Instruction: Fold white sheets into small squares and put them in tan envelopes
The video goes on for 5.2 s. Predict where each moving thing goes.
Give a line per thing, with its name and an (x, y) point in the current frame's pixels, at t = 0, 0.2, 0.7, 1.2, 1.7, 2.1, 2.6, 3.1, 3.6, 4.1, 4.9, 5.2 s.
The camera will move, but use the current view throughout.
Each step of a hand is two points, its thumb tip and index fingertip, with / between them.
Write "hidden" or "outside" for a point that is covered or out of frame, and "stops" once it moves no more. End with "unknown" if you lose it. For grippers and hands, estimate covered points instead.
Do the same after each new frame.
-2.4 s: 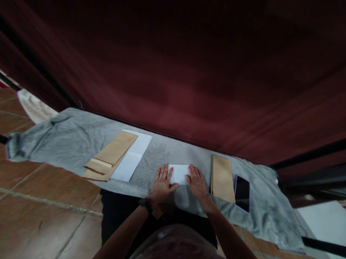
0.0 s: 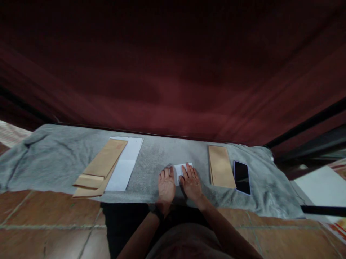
left hand: (171, 177)/(173, 168) (181, 177)/(183, 167) (178, 179)/(175, 167) (186, 195)/(188, 181) (186, 200)/(185, 182) (177, 199)/(176, 181) (188, 182)/(189, 171) (185, 179)/(188, 168) (177, 178)/(174, 165) (171, 177)/(170, 165) (172, 170)/(173, 165) (173, 170)/(174, 169)
right hand: (182, 178)/(182, 167) (185, 178)/(183, 168) (191, 176)/(191, 166) (189, 180)/(189, 168) (186, 193)/(188, 179) (190, 195)/(192, 180) (193, 192)/(192, 179) (187, 176)/(185, 166) (189, 176)/(190, 165) (188, 179)/(188, 167) (187, 182)/(191, 170) (186, 185)/(189, 172)

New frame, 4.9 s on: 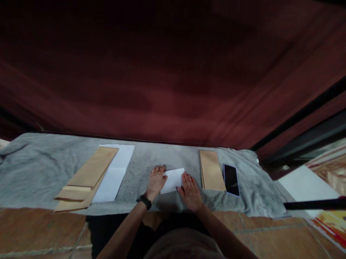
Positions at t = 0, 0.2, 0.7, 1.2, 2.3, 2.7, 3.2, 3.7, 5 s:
folded white paper: (172, 181) (173, 180) (182, 167) (173, 176) stops
tan envelope: (91, 170) (91, 170) (91, 170) (91, 170) (91, 170) (91, 170) (92, 170) (95, 170) (147, 172)
left hand: (165, 177)/(166, 171) (166, 176)/(166, 176) (165, 168)/(165, 167) (161, 174)/(158, 162) (172, 188)/(166, 173) (170, 188)/(166, 174) (97, 175)/(87, 171) (82, 181)/(73, 175) (163, 185)/(161, 184)
right hand: (180, 188)/(183, 175) (178, 191)/(182, 177) (185, 168)/(181, 167) (186, 176)/(187, 170) (180, 180)/(182, 170) (172, 183)/(169, 174) (169, 185)/(167, 174) (169, 184)/(168, 173) (164, 176)/(163, 174)

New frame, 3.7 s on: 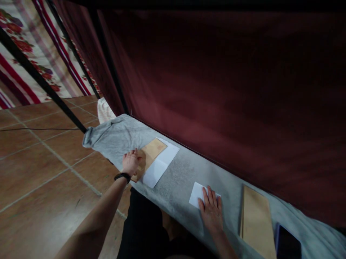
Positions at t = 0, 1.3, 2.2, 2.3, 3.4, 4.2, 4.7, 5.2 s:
tan envelope: (149, 154) (187, 177) (197, 186) (197, 186) (199, 198) (202, 204) (201, 210) (180, 190)
left hand: (142, 158)/(139, 151) (200, 200)/(197, 197) (206, 213)/(205, 197) (206, 212)/(207, 193) (203, 210)/(215, 192) (192, 217)/(203, 191) (199, 228)/(212, 202) (182, 199)/(188, 177)
right hand: (202, 201)/(203, 189) (202, 191)/(200, 187) (213, 198)/(210, 193) (213, 198)/(210, 192) (224, 203)/(222, 202) (229, 206)/(219, 205) unknown

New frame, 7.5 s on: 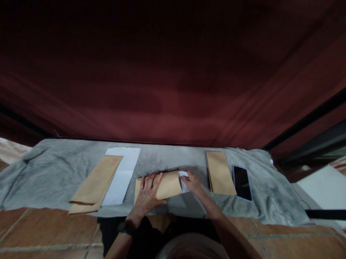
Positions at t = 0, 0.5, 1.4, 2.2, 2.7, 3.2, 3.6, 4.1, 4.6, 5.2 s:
tan envelope: (159, 187) (162, 186) (164, 186) (170, 177) (177, 181) (178, 178) (179, 176) stops
left hand: (164, 198)/(161, 174) (168, 197)/(165, 173) (167, 197)/(166, 173) (179, 192)/(175, 192) (181, 198)/(174, 190) (181, 198)/(170, 185) (176, 195)/(172, 185) (171, 198)/(171, 188) (179, 185)/(180, 177) (185, 165)/(183, 156)

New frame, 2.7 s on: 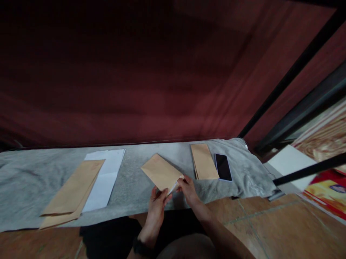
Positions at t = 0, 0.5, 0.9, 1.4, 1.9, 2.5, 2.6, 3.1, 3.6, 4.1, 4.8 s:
left hand: (168, 190)/(161, 184) (168, 189)/(157, 180) (163, 188)/(159, 180) (159, 192)/(158, 183) (165, 178)/(166, 170) (171, 160)/(169, 152) (171, 161)/(169, 153) (171, 174)/(172, 164) (172, 192)/(173, 178) (168, 190)/(172, 182) (164, 189)/(171, 181)
right hand: (178, 179)/(177, 180) (176, 180)/(175, 182) (174, 182)/(175, 184) (178, 184)/(178, 183) (176, 188)/(170, 181) (174, 186)/(168, 181) (174, 186)/(168, 181) (177, 182)/(172, 178) (164, 167)/(162, 160) (167, 169)/(165, 160) (174, 196)/(169, 185)

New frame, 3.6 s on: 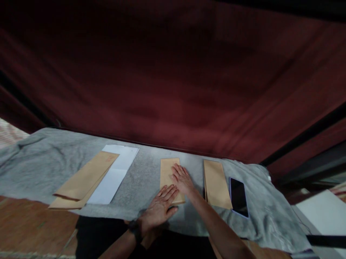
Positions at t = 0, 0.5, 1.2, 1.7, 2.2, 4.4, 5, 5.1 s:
left hand: (176, 209)/(180, 192) (173, 204)/(178, 196) (169, 202)/(177, 195) (177, 187)/(179, 177) (181, 175)/(181, 167) (164, 200)/(161, 187) (182, 173)/(182, 162) (183, 171)/(183, 161)
right hand: (173, 176)/(171, 168) (175, 179)/(175, 169) (177, 214)/(175, 199) (175, 216)/(173, 202) (174, 212)/(172, 200) (185, 204)/(181, 202) (182, 211)/(177, 199) (183, 211)/(178, 200)

